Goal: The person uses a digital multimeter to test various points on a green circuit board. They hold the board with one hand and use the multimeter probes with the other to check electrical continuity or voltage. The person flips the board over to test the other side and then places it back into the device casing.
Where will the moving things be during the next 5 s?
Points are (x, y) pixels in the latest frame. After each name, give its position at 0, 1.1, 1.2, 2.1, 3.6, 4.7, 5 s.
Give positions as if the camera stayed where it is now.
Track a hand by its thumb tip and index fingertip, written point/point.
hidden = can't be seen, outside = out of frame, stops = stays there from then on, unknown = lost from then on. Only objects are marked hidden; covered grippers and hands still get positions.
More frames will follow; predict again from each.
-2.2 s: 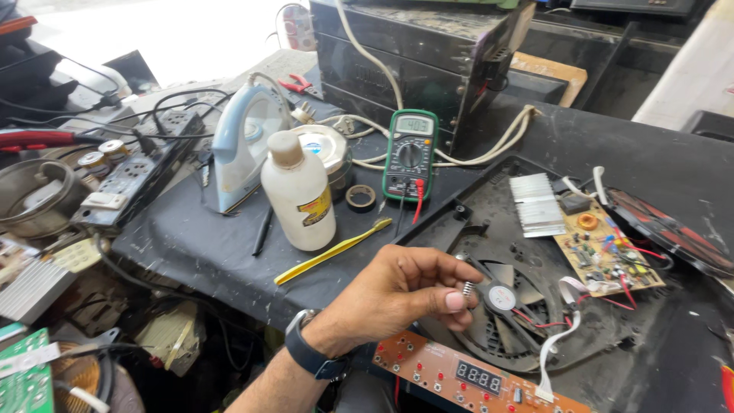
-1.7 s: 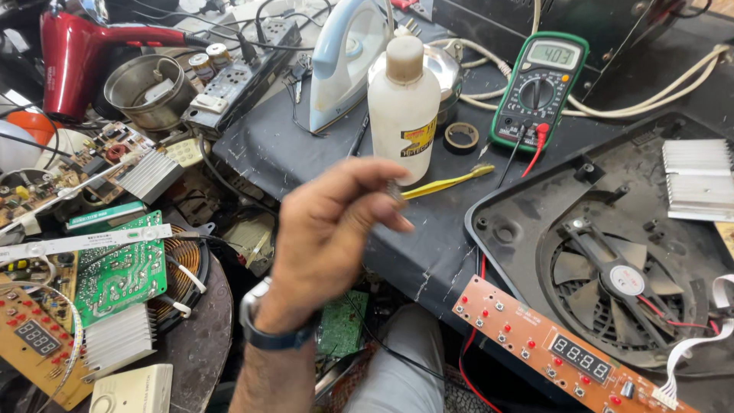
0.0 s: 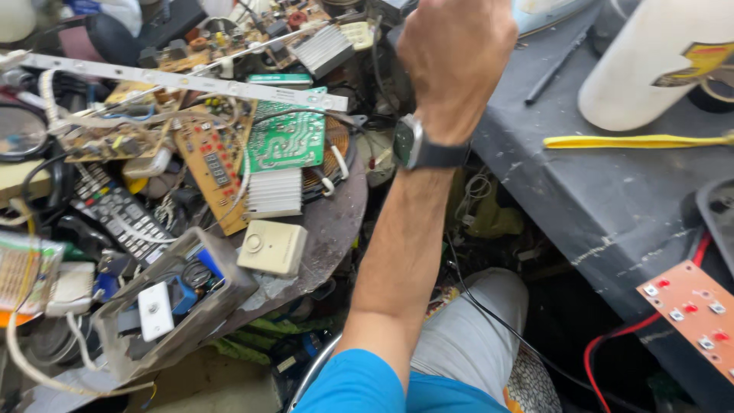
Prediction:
left hand: outside/(476, 19) outside outside outside outside outside outside

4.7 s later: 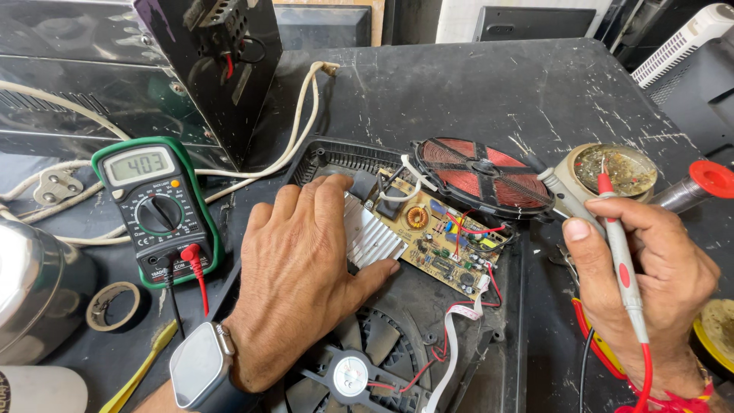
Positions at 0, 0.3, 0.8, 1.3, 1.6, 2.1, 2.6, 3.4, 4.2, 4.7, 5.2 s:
pair of multimeter probes: (599, 224) (603, 220) (610, 220) (644, 208) (628, 222) (562, 213) (698, 129) (647, 141) outside outside outside
main circuit board with heatsink: (424, 235) (424, 235) (424, 235) (424, 235) (424, 235) (437, 244) (404, 244) (365, 230) (361, 243) (361, 243) (380, 215)
round copper induction coil: (482, 177) (482, 177) (482, 177) (482, 177) (482, 177) (486, 178) (526, 158) (456, 197) stops
long display control board: outside outside outside outside outside outside outside outside outside outside (675, 134)
left hand: (387, 270)/(343, 180) (388, 271)/(340, 179) (391, 271)/(341, 189) (387, 270)/(343, 194) (386, 273)/(345, 195) (385, 286)/(355, 193) (461, 293)/(318, 187) (408, 98)/(343, 128) (273, 279)/(252, 242) (270, 189)/(262, 165) (340, 120)/(344, 113)
right hand: (578, 226)/(601, 210) (581, 216)/(606, 207) (585, 214)/(617, 204) (619, 214)/(661, 192) (591, 221)/(639, 190) (549, 215)/(563, 180) (636, 124)/(689, 102) (627, 133)/(640, 116) outside outside (727, 166)/(727, 164)

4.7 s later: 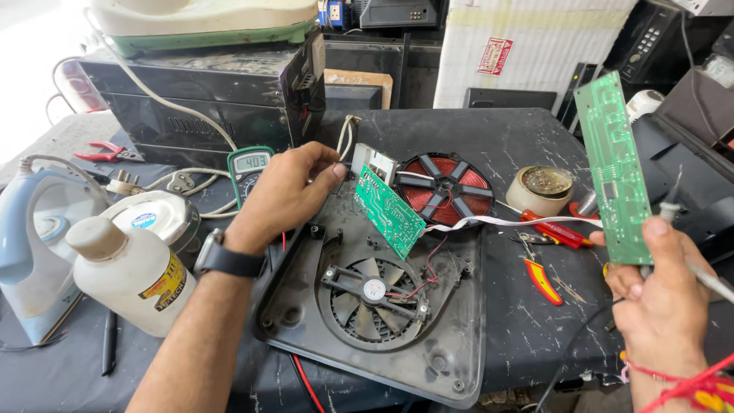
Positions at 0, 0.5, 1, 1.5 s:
pair of multimeter probes: (693, 262) (657, 182) (486, 226) (460, 236)
main circuit board with heatsink: (387, 209) (398, 209) (395, 216) (395, 221)
long display control board: (615, 170) (589, 157) (508, 198) (508, 198)
left hand: (340, 168)/(333, 159) (376, 142)/(377, 141) (404, 172)/(362, 147) (391, 175)/(376, 156)
right hand: (660, 230)/(624, 231) (619, 174)/(623, 175) (463, 228)/(472, 207) (438, 240)/(458, 231)

